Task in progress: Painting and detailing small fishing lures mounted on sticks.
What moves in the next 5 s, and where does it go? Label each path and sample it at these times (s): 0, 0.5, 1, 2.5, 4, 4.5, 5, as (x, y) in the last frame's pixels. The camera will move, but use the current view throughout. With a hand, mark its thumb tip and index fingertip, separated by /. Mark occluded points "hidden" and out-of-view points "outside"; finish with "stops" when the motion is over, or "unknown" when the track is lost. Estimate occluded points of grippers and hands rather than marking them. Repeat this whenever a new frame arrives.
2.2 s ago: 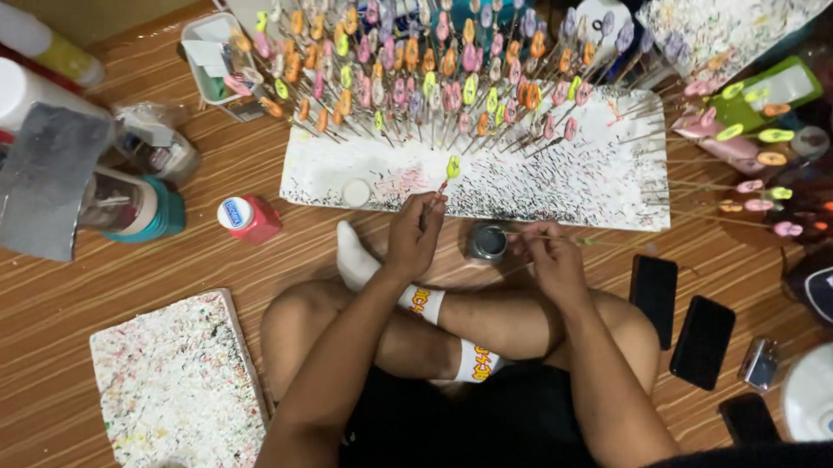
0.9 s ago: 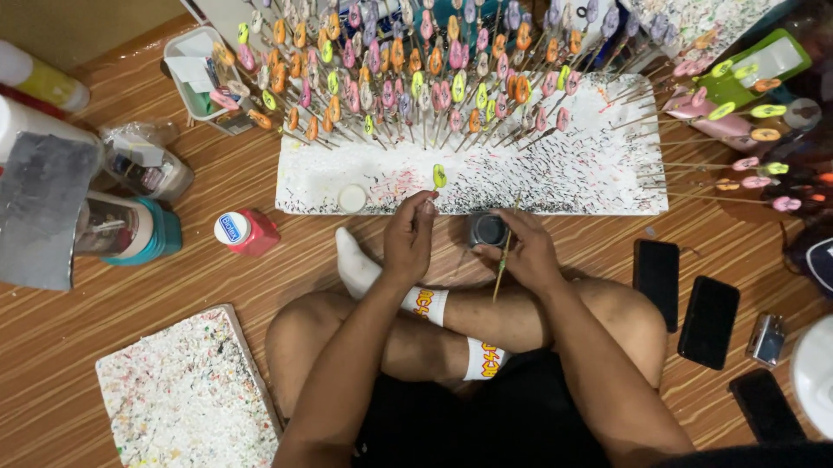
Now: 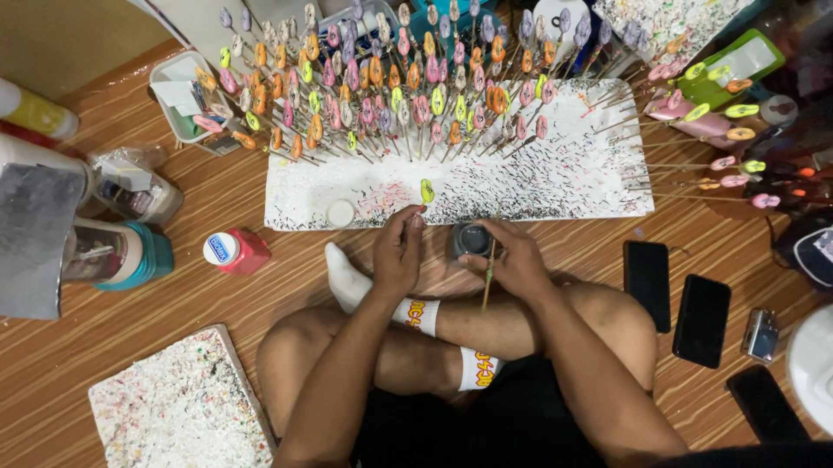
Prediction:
yellow-green lure on a stick: (427, 192) (433, 194) (441, 203) (422, 195) (417, 211) (436, 230) (440, 251)
thin wooden brush with green band: (488, 274) (491, 277) (493, 273) (494, 275) (509, 248) (564, 244) (557, 263)
left hand: (416, 222)/(422, 210) (423, 224)/(430, 211) (431, 230)/(438, 218) (417, 228)/(420, 213) (417, 224)/(427, 219) (436, 241)/(447, 239) (442, 252)/(454, 254)
right hand: (464, 264)/(473, 225) (469, 270)/(478, 229) (473, 269)/(488, 228) (476, 253)/(483, 216) (479, 251)/(473, 248) (537, 236)/(516, 229) (486, 249)/(483, 242)

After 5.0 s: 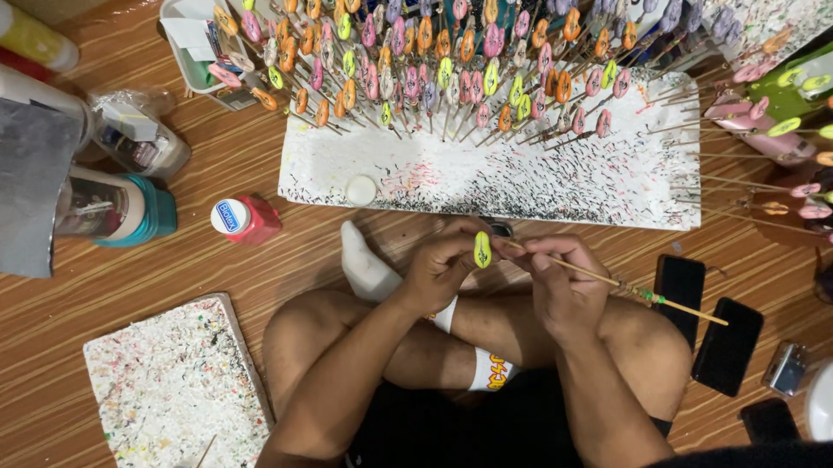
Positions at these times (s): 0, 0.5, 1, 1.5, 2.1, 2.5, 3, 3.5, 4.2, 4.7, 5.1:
yellow-green lure on a stick: (483, 250) (481, 255) (480, 256) (469, 224) (456, 209) (466, 215) (472, 221) (472, 221) (483, 249) (481, 255) (482, 256)
thin wooden brush with green band: (617, 283) (616, 289) (617, 294) (609, 262) (548, 243) (550, 239) (557, 237) (549, 236) (603, 266) stops
left hand: (485, 251)/(497, 254) (484, 256)/(494, 259) (480, 256)/(494, 257) (464, 235)/(484, 247) (448, 224)/(467, 228) (455, 226)/(471, 218) (456, 227)/(469, 219) (460, 225)/(471, 219) (474, 242)/(490, 244) (477, 247)/(490, 259) (479, 249)/(492, 263)
right hand: (535, 255)/(531, 244) (531, 260)/(526, 253) (526, 261)/(522, 261) (551, 238)/(546, 232) (517, 247)/(514, 240) (520, 241)/(516, 235) (522, 237)/(518, 236) (516, 241)/(513, 235) (564, 265)/(543, 260) (534, 271)/(531, 265) (525, 272)/(523, 264)

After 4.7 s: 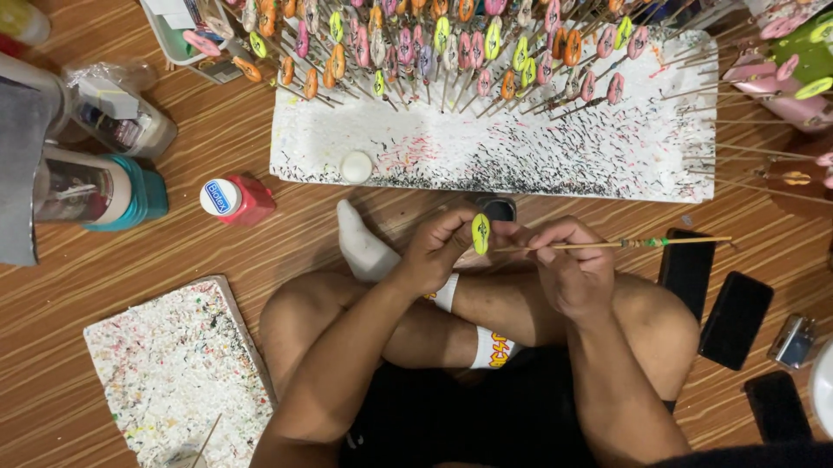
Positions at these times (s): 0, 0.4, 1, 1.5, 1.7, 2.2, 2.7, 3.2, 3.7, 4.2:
yellow-green lure on a stick: (480, 234) (481, 235) (481, 236) (466, 196) (462, 176) (459, 108) (454, 110) (459, 109) stops
thin wooden brush with green band: (612, 244) (611, 246) (613, 246) (664, 234) (661, 215) (613, 165) (612, 172) stops
left hand: (476, 225)/(490, 238) (478, 228)/(492, 242) (477, 226)/(489, 239) (452, 202)/(471, 196) (456, 197)/(461, 179) (457, 125)/(458, 114) (455, 119)/(457, 107) (455, 117)/(458, 106) (458, 120)/(462, 111) (457, 123)/(460, 114)
right hand: (536, 250)/(533, 244) (527, 251)/(524, 243) (534, 244)/(533, 235) (612, 200)/(597, 187) (602, 182)/(589, 169) (563, 145)/(548, 138) (561, 151)/(545, 146) (557, 153)/(542, 149) stops

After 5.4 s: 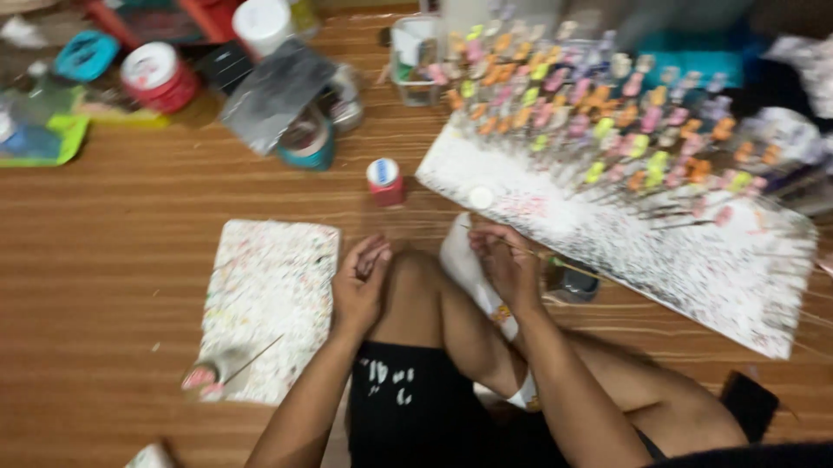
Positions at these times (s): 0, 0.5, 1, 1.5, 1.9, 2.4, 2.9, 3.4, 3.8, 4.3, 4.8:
pink lure on a stick: (212, 389) (212, 389) (193, 414) (232, 314) (484, 187) (668, 149) (680, 150) (674, 171) (673, 177) (677, 208) (687, 203)
thin wooden brush with green band: (547, 257) (376, 292) (382, 295) (452, 276) (666, 305) (661, 306) (654, 302) (659, 307) (701, 306) (755, 311) (756, 325)
left hand: (386, 256)/(378, 238) (307, 349)/(297, 362) (256, 371)/(266, 355) (296, 309)/(302, 290) (501, 235)/(519, 221) (609, 205)/(630, 191) (613, 205)/(634, 194) (613, 212)/(634, 208) (623, 223)/(636, 223) (633, 249)/(639, 258) (640, 248)/(645, 260)
right hand: (493, 235)/(477, 230) (325, 303)/(310, 304) (334, 307)/(320, 306) (403, 268)/(390, 263) (606, 269)/(585, 257) (627, 291)/(621, 287) (619, 294)/(615, 283) (617, 294)/(615, 285) (671, 296)/(665, 292) (693, 268)/(683, 262) (678, 274)/(676, 273)

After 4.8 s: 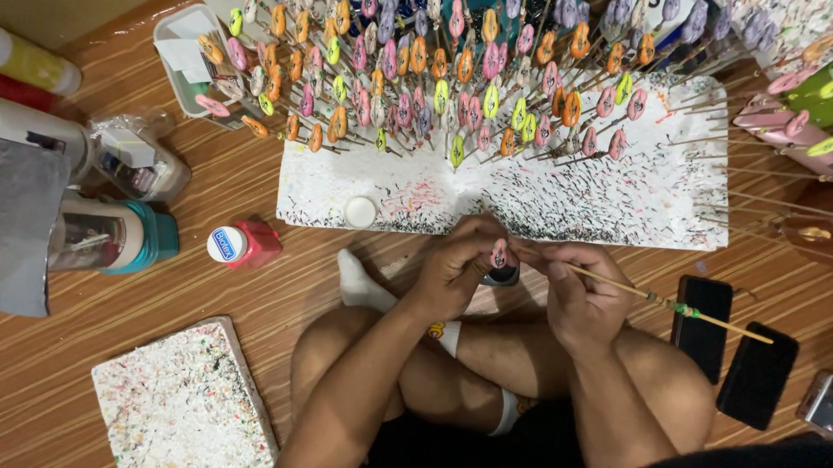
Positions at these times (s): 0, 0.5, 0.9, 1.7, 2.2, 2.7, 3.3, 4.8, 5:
pink lure on a stick: (498, 255) (499, 254) (499, 252) (521, 197) (517, 188) (520, 192) (521, 209) (531, 231) (532, 232)
thin wooden brush with green band: (643, 294) (639, 296) (637, 296) (569, 268) (549, 261) (538, 262) (687, 224) (694, 260) (693, 265)
left hand: (502, 253)/(513, 262) (497, 252)/(511, 259) (500, 251)/(511, 258) (512, 206)/(525, 213) (506, 206)/(525, 205) (504, 208)/(520, 199) (510, 204)/(526, 214) (526, 222)/(544, 229) (531, 221)/(547, 231)
right hand: (551, 263)/(550, 257) (551, 262)/(549, 256) (549, 261)/(544, 260) (535, 265)/(528, 259) (513, 268)/(506, 263) (509, 267)/(503, 263) (635, 203)/(604, 191) (587, 249)/(580, 245) (585, 251)/(579, 239)

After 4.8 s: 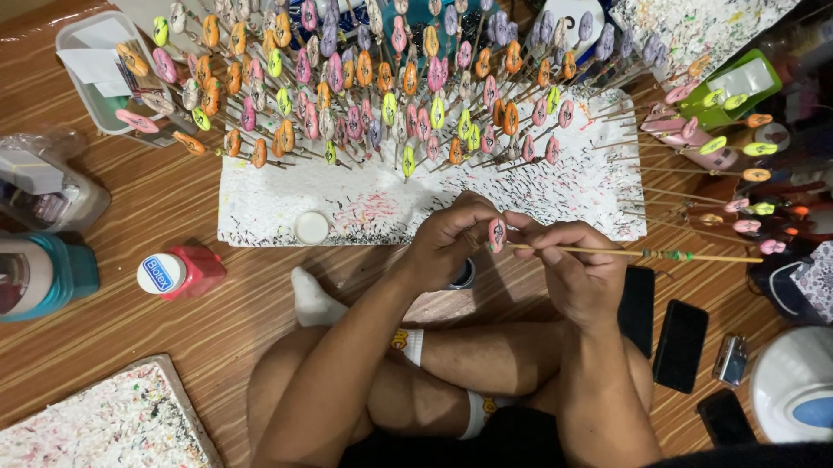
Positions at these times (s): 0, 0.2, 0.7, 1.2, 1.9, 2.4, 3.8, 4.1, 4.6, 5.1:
pink lure on a stick: (496, 235) (498, 237) (537, 241) (613, 202) (620, 107) (608, 110) (582, 99) stops
thin wooden brush with green band: (635, 254) (636, 258) (575, 306) (608, 299) (602, 191) (591, 185) (562, 186) (559, 191) (581, 178) (616, 194)
left hand: (491, 227)/(507, 233) (497, 226)/(512, 235) (524, 241)/(534, 230) (507, 228)/(510, 216) (479, 233)/(478, 218) stops
right hand: (545, 250)/(539, 247) (545, 251)/(538, 241) (525, 256)/(533, 238) (585, 223)/(588, 221) (608, 119)/(609, 112) (586, 120)/(591, 114) (565, 122)/(570, 113) (557, 130)/(566, 117) (568, 128)/(568, 117) (584, 148)/(575, 140)

